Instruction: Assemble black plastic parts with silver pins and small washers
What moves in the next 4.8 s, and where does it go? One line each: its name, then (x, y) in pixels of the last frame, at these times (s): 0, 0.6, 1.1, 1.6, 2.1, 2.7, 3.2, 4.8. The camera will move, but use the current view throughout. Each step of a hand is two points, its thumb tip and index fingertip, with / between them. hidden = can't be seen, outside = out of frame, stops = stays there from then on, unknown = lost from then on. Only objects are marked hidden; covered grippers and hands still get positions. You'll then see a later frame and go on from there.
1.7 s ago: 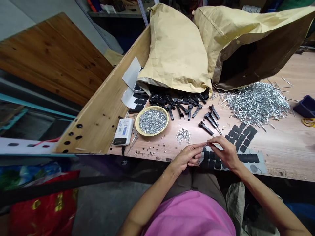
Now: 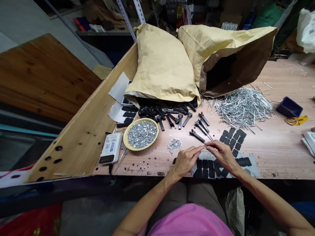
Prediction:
black plastic part with silver pin: (198, 151) (202, 152) (206, 151) (207, 151) (208, 155) hidden hidden (172, 140)
black plastic part with silver pin: (201, 128) (201, 128) (201, 128) (201, 128) (201, 128) (201, 128) (201, 128) (208, 127)
black plastic part with silver pin: (204, 126) (204, 126) (204, 126) (204, 126) (204, 126) (204, 126) (204, 126) (211, 123)
black plastic part with silver pin: (204, 119) (204, 119) (204, 119) (204, 119) (204, 119) (204, 119) (204, 119) (214, 114)
left hand: (200, 151)/(206, 147) (209, 153)/(211, 149) (214, 151)/(215, 147) (216, 152)/(217, 147) (214, 155)/(219, 154) (213, 156)/(217, 152) (213, 156)/(218, 151) (176, 136)/(179, 132)
right hand: (207, 146)/(204, 146) (213, 149)/(206, 147) (216, 147)/(210, 145) (217, 146)/(213, 144) (220, 153)/(216, 152) (220, 153)/(217, 155) (222, 150)/(222, 159) (200, 120)/(200, 121)

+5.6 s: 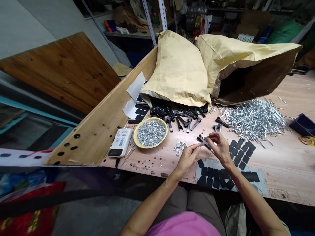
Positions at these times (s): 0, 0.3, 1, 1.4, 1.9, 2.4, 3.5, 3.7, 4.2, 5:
black plastic part with silver pin: (196, 147) (204, 154) (211, 161) (208, 162) (200, 155) (179, 155) (174, 158) (179, 157) (181, 156) (174, 155)
left hand: (203, 146)/(204, 142) (212, 153)/(212, 147) (216, 163)/(221, 155) (213, 162)/(220, 155) (210, 156)/(210, 147) (188, 151)/(187, 143) (180, 155)/(182, 149) (184, 156)/(187, 150) (187, 156)/(190, 148) (181, 152)/(182, 147)
right hand: (206, 138)/(209, 137) (215, 149)/(217, 147) (223, 159)/(227, 153) (221, 159)/(217, 157) (221, 154)/(218, 153) (237, 168)/(232, 166) (189, 147)/(186, 146) (187, 147)/(189, 145) (191, 151)/(191, 151) (192, 151)/(192, 152)

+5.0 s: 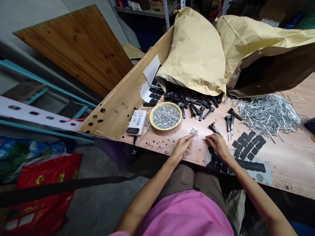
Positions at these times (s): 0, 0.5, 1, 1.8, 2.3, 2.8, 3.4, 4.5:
black plastic part with silver pin: (188, 140) (186, 141) (193, 142) (196, 146) (194, 152) (200, 146) (203, 154) (278, 153)
left hand: (196, 137)/(195, 133) (192, 138)/(192, 134) (200, 140)/(202, 138) (206, 140)/(208, 142) (208, 141)/(209, 143) (211, 145)/(213, 146) (213, 139)/(215, 140) (228, 142)/(228, 144)
right hand: (205, 138)/(204, 139) (199, 136)/(198, 137) (201, 135)/(204, 134) (209, 145)/(202, 143) (210, 140)/(205, 139) (213, 143)/(210, 144) (221, 137)/(217, 144) (263, 143)/(258, 144)

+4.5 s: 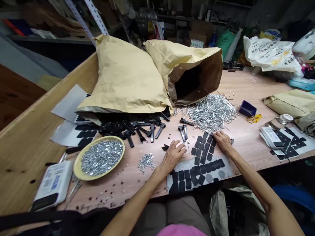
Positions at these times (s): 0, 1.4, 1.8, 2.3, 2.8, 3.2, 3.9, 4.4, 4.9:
black plastic part with silver pin: (227, 140) (243, 207) hidden hidden hidden hidden hidden hidden hidden
black plastic part with silver pin: (168, 147) (155, 164) (130, 171) (129, 172) (144, 167) (149, 177) (138, 186) (155, 181) (194, 155)
left hand: (184, 151)/(185, 152) (158, 164)/(162, 158) (133, 167)/(137, 161) (132, 168)/(138, 160) (144, 167)/(153, 157) (152, 176)/(160, 170) (157, 170)/(164, 162) (173, 162)/(177, 157) (192, 145)/(194, 147)
right hand: (215, 137)/(212, 138) (238, 204)/(237, 198) (163, 160)/(161, 160) (155, 154)/(153, 157) (144, 160)/(147, 160) (153, 172)/(157, 170) (163, 163)/(165, 165) (179, 151)/(183, 163) (194, 153)/(190, 153)

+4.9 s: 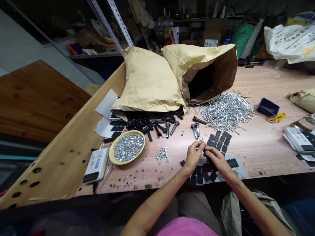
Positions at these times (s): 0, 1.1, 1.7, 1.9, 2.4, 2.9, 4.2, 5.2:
black plastic part with silver pin: (206, 153) (228, 151) (227, 154) (239, 167) hidden hidden hidden hidden
black plastic part with silver pin: (194, 131) (186, 139) (192, 148) (189, 155) (160, 160) (143, 168) (162, 167) (153, 180)
left hand: (204, 143)/(206, 145) (198, 141)/(202, 140) (196, 146)/(199, 147) (193, 153)/(195, 153) (164, 156)/(167, 154) (146, 164)/(149, 157) (165, 164)/(171, 158) (171, 166)/(178, 161)
right hand: (205, 150)/(202, 150) (222, 148)/(220, 151) (218, 153)/(219, 157) (226, 163)/(227, 166) (236, 187)/(231, 177) (169, 160)/(171, 162) (165, 160)/(168, 159) (175, 160)/(178, 161)

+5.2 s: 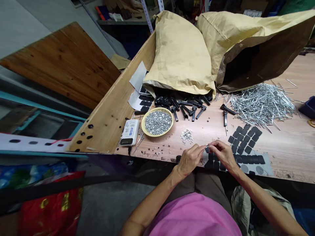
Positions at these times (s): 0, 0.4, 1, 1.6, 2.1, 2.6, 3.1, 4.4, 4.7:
black plastic part with silver pin: (183, 158) (187, 157) (240, 150) (266, 142) (264, 147) (261, 160) (269, 160) (303, 230) hidden
black plastic part with silver pin: (225, 118) (225, 118) (225, 118) (217, 120) (230, 126) (228, 138) (223, 151) (205, 163) (191, 165)
left hand: (202, 150)/(208, 146) (207, 151)/(212, 147) (236, 133)/(238, 132) (225, 128)/(225, 130) (236, 125)/(240, 126) (233, 136)/(235, 137) (228, 150)/(231, 152) (214, 163)/(215, 161) (199, 161)/(200, 160)
right hand: (209, 146)/(208, 147) (212, 143)/(216, 152) (242, 141)/(234, 137) (253, 133)/(251, 135) (252, 143)/(245, 143) (251, 154)/(247, 156) (258, 152)/(254, 153) (296, 225)/(288, 217) (239, 174)/(233, 168)

